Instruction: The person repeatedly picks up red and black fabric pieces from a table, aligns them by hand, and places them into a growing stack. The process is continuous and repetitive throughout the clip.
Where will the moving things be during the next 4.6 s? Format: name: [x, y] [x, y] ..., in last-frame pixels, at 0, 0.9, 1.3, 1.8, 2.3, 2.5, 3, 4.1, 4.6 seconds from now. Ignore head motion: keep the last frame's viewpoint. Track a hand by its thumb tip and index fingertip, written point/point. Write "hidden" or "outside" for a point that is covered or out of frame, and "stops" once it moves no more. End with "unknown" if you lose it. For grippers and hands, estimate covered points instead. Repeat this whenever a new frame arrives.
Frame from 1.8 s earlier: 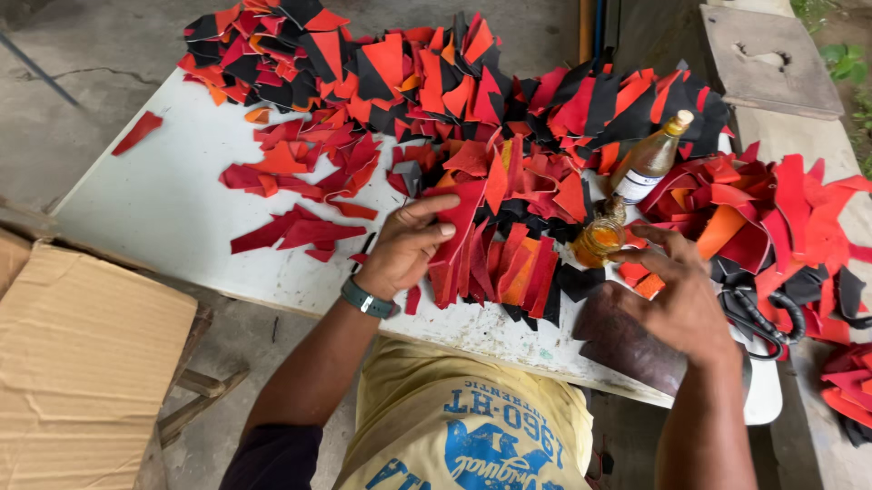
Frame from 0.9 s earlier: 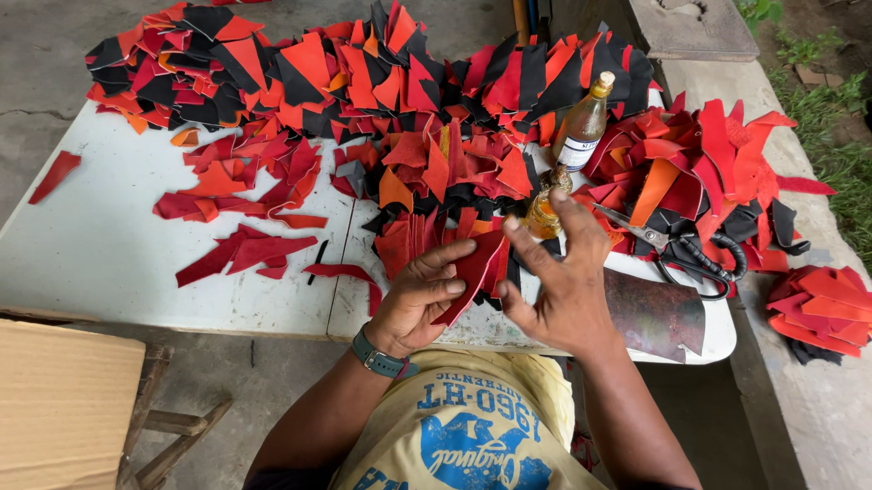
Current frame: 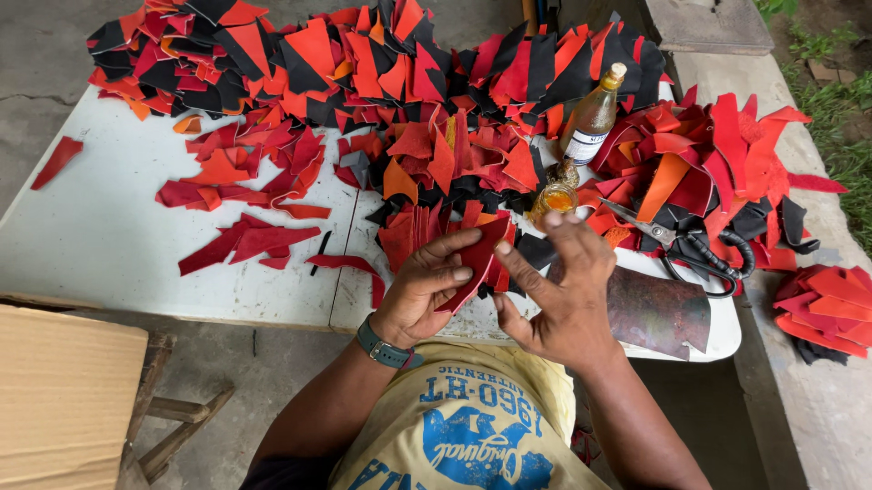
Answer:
red pointed fabric piece: [477, 259] [475, 253] [474, 248] [475, 244] [478, 242] [478, 244] [474, 242] [517, 149] [521, 154]
left hand: [464, 273]/[476, 234] [465, 269]/[475, 235] [460, 264]/[468, 238] [461, 264]/[473, 222] [464, 260]/[475, 220] [467, 262]/[477, 218] [462, 264]/[471, 223] [493, 142]/[501, 143] [478, 126]/[492, 125]
right hand: [498, 300]/[502, 256] [498, 306]/[496, 258] [491, 311]/[490, 260] [491, 319]/[491, 273] [486, 312]/[486, 273] [480, 330]/[481, 296] [478, 352]/[469, 312] [624, 309]/[644, 278] [648, 309]/[663, 286]

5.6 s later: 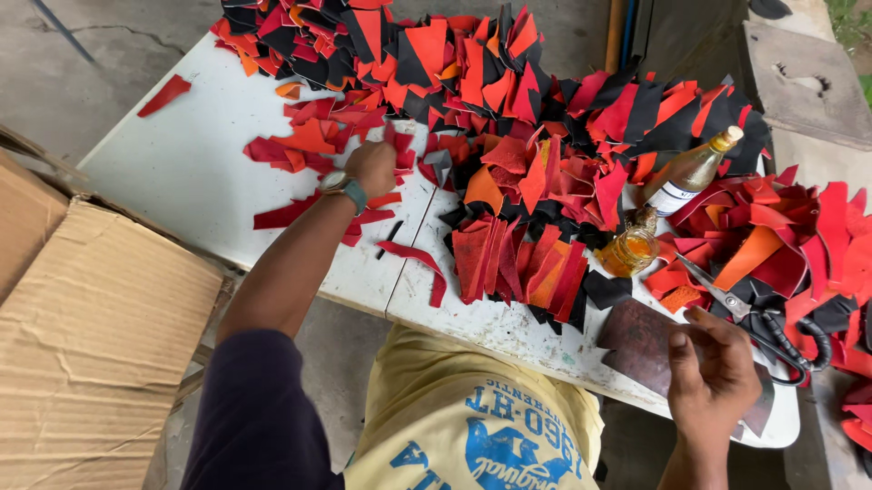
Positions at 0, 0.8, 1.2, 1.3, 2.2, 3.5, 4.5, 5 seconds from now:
red notched fabric strip: [399, 150] [383, 167] [393, 180] [400, 184] [464, 235] [532, 285] stops
left hand: [399, 175]/[392, 165] [388, 164]/[381, 147] [387, 183]/[384, 143] [391, 193]/[399, 153] [460, 241]/[477, 203] [525, 290]/[553, 250] [522, 283]/[550, 245] [525, 281]/[540, 254]
right hand: [679, 331]/[694, 320] [655, 331]/[673, 323] [649, 328]/[663, 318] [652, 325]/[668, 316] [613, 282]/[623, 244] [556, 310]/[584, 251] [551, 331]/[559, 289] [558, 352]/[560, 278]

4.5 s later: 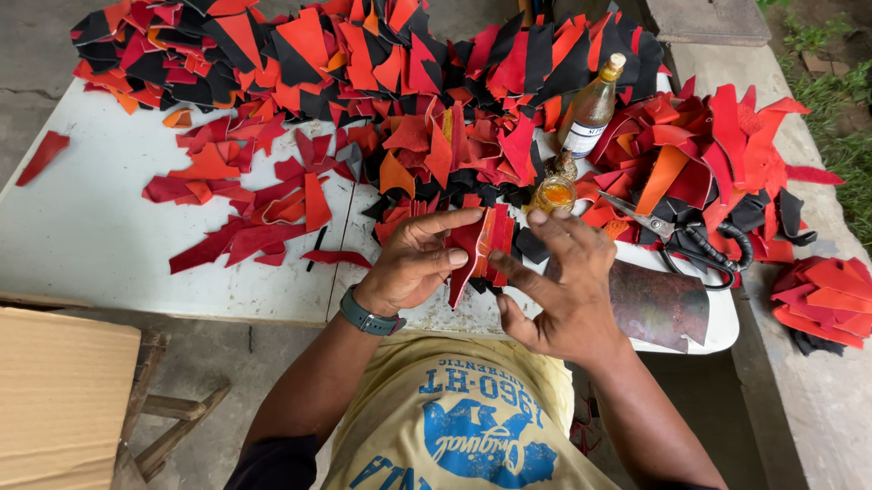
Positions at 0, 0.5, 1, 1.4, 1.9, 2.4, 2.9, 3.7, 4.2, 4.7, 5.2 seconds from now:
red notched fabric strip: [466, 256] [469, 252] [463, 227] [460, 216] [465, 226] [471, 238] [472, 253] [479, 138] [522, 135] hidden hidden
left hand: [459, 257]/[478, 213] [464, 253]/[472, 224] [467, 245]/[468, 194] [467, 238]/[462, 181] [468, 253]/[469, 191] [467, 268]/[475, 201] [466, 279]/[482, 215] [490, 139]/[489, 127] [505, 124]/[513, 134] [483, 101]/[497, 99] [333, 193]/[347, 179]
right hand: [496, 296]/[489, 255] [503, 316]/[491, 244] [488, 313]/[487, 240] [481, 312]/[482, 258] [495, 320]/[487, 278] [500, 319]/[491, 268] [500, 308]/[491, 266] [650, 295]/[658, 259] [658, 301]/[664, 272] [645, 294]/[657, 272] [598, 220]/[617, 176]

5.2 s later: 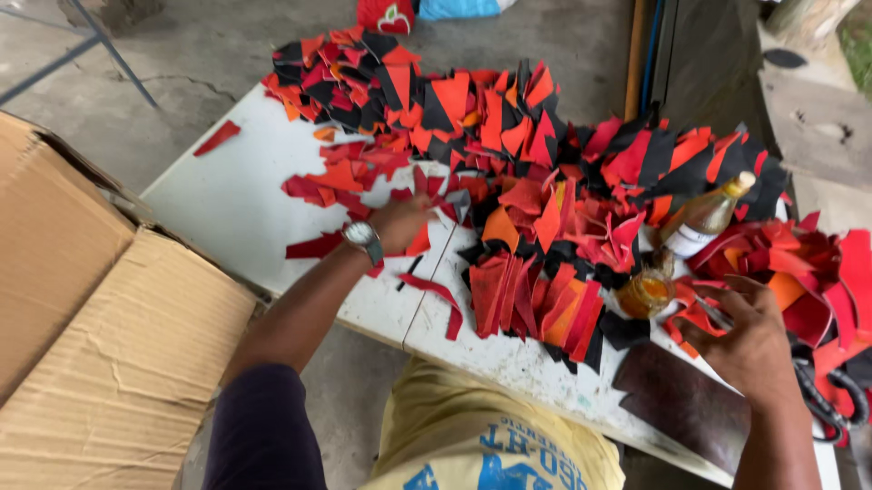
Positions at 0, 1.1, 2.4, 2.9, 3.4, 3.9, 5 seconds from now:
orange-red tapered fabric piece: [417, 240] [493, 233] [555, 327] [538, 324] [549, 334] [553, 335] [563, 298]
left hand: [420, 225]/[435, 217] [483, 235]/[478, 181] [550, 321]/[571, 294] [534, 314]/[550, 290] [550, 324]/[565, 299] [554, 322]/[571, 298] [551, 325]/[554, 296]
right hand: [677, 325]/[707, 287] [643, 320]/[634, 280] [584, 352]/[611, 298] [633, 320]/[644, 290] [615, 371]/[625, 312] [588, 381]/[589, 336] [556, 345]/[621, 298]

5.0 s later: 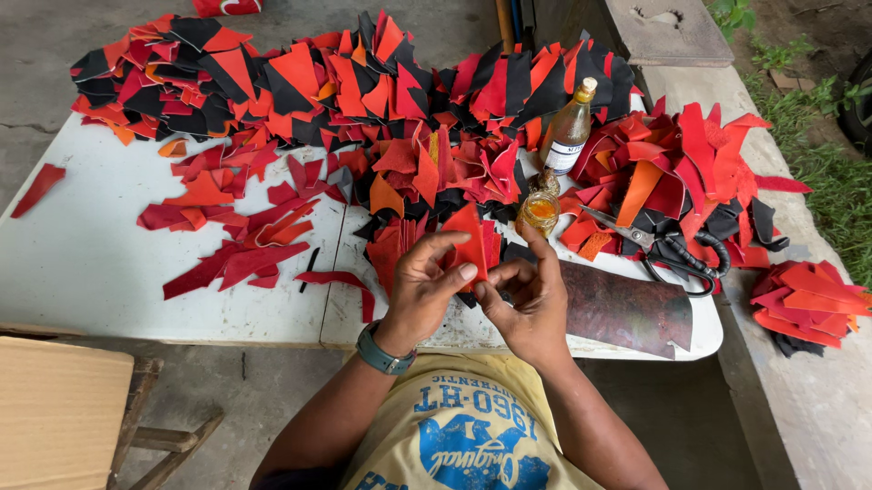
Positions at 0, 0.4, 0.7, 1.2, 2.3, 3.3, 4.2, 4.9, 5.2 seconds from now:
orange-red tapered fabric piece: [466, 245] [469, 253] [473, 257] [475, 255] [477, 248] [472, 254] [461, 257] [477, 275] [469, 261]
left hand: [468, 273]/[464, 244] [459, 278]/[468, 234] [461, 282]/[474, 237] [461, 284]/[478, 235] [463, 279]/[481, 224] [466, 286]/[476, 232] [458, 264]/[446, 232] [476, 281]/[468, 249] [465, 264]/[456, 234]
right hand: [477, 289]/[521, 227] [512, 331]/[499, 267] [498, 324]/[489, 265] [488, 318]/[491, 263] [483, 334]/[487, 303] [489, 324]/[490, 282] [541, 327]/[559, 276] [497, 316]/[507, 254] [505, 334]/[505, 275]

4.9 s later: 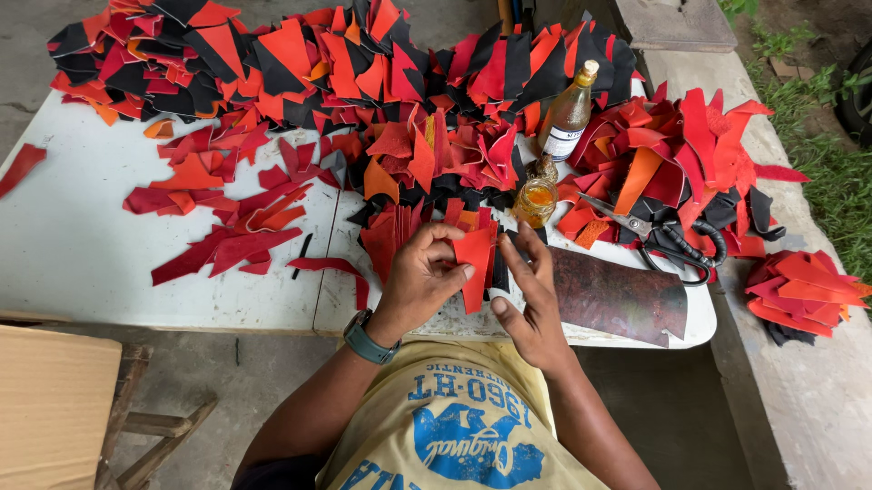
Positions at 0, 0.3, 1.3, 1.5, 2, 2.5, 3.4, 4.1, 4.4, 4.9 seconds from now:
orange-red tapered fabric piece: [473, 263] [465, 249] [501, 266] [569, 287] [559, 276] [560, 274] [506, 115] [485, 131] hidden hidden
left hand: [472, 269]/[464, 236] [461, 251]/[451, 221] [494, 271]/[482, 224] [560, 285]/[565, 256] [552, 267]/[552, 247] [555, 267]/[552, 250] [503, 113]/[500, 102] [461, 147]/[477, 146] [415, 119]/[424, 101] [280, 194]/[274, 174]
right hand: [493, 304]/[503, 242] [500, 322]/[501, 263] [578, 304]/[629, 257] [640, 319]/[704, 274] [571, 322]/[582, 249] [587, 344]/[627, 281] [596, 338]/[634, 287] [597, 343]/[626, 287] [619, 337]/[643, 287] [609, 262]/[647, 211]

